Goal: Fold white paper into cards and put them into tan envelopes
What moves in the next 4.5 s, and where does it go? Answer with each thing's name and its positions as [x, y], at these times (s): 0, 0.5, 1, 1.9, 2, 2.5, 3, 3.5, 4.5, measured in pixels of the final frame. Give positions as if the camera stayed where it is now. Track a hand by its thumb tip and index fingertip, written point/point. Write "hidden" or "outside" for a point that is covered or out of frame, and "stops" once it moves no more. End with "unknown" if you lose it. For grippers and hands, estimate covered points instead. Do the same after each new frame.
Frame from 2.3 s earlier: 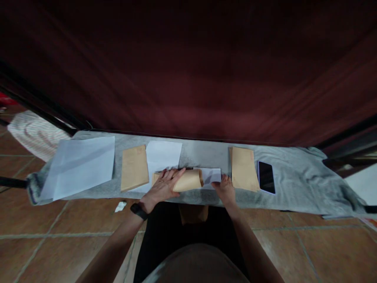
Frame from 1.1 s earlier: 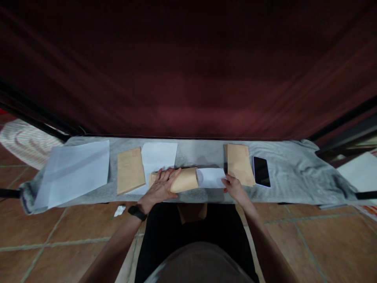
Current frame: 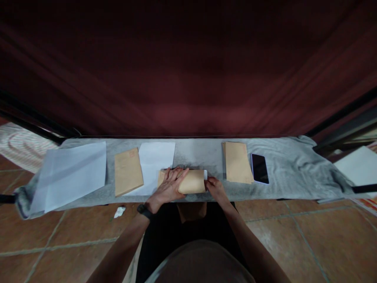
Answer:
tan envelope: [183, 182] [184, 182] [185, 182] [198, 166] [197, 165] [197, 164] [196, 165] stops
left hand: [185, 196]/[188, 170] [187, 195]/[189, 170] [186, 195]/[191, 170] [204, 184]/[202, 183] [205, 183]/[203, 182] [193, 180]/[193, 178] [188, 181]/[186, 174] [206, 175]/[208, 166] [203, 158]/[204, 149]
right hand: [206, 181]/[204, 186] [206, 182]/[205, 183] [207, 182]/[205, 182] [211, 182]/[211, 180] [210, 182]/[210, 181] [212, 181]/[214, 179] [205, 189]/[200, 181] stops

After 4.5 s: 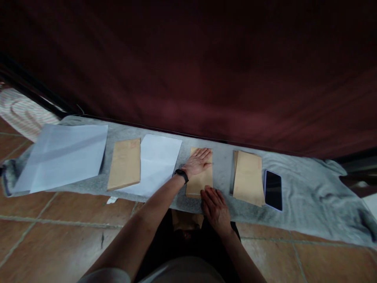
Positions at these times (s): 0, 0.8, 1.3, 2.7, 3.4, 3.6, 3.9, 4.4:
left hand: [211, 165]/[212, 154] [205, 196]/[210, 183] [194, 200]/[200, 195] [194, 198]/[199, 194] [194, 198]/[199, 194] [194, 196]/[199, 193] [193, 196]/[199, 192] [191, 205]/[198, 194]
right hand: [206, 204]/[201, 192] [206, 203]/[202, 193] [208, 196]/[203, 187] [193, 169]/[191, 158] [208, 199]/[202, 195] [209, 196]/[206, 194] [209, 195]/[206, 192] [198, 209]/[198, 194]

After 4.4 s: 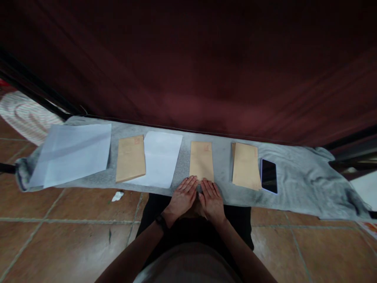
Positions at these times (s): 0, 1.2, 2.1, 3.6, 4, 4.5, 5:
left hand: [194, 193]/[200, 182] [208, 180]/[207, 168] [212, 155]/[211, 146] [191, 181]/[191, 170] [202, 175]/[200, 165] [202, 180]/[199, 172] [191, 181]/[191, 172]
right hand: [200, 195]/[200, 182] [208, 195]/[208, 183] [208, 194]/[206, 182] [208, 190]/[207, 181] [209, 182]/[206, 178] [207, 182]/[200, 186] [203, 195]/[202, 182]

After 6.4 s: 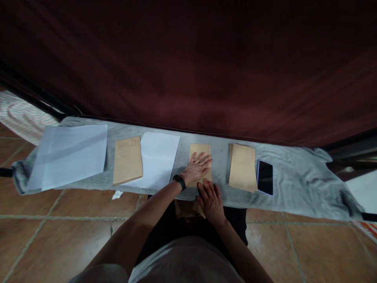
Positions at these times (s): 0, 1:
left hand: [209, 170]/[213, 162] [198, 204]/[203, 186]
right hand: [199, 197]/[199, 184] [205, 201]/[207, 187]

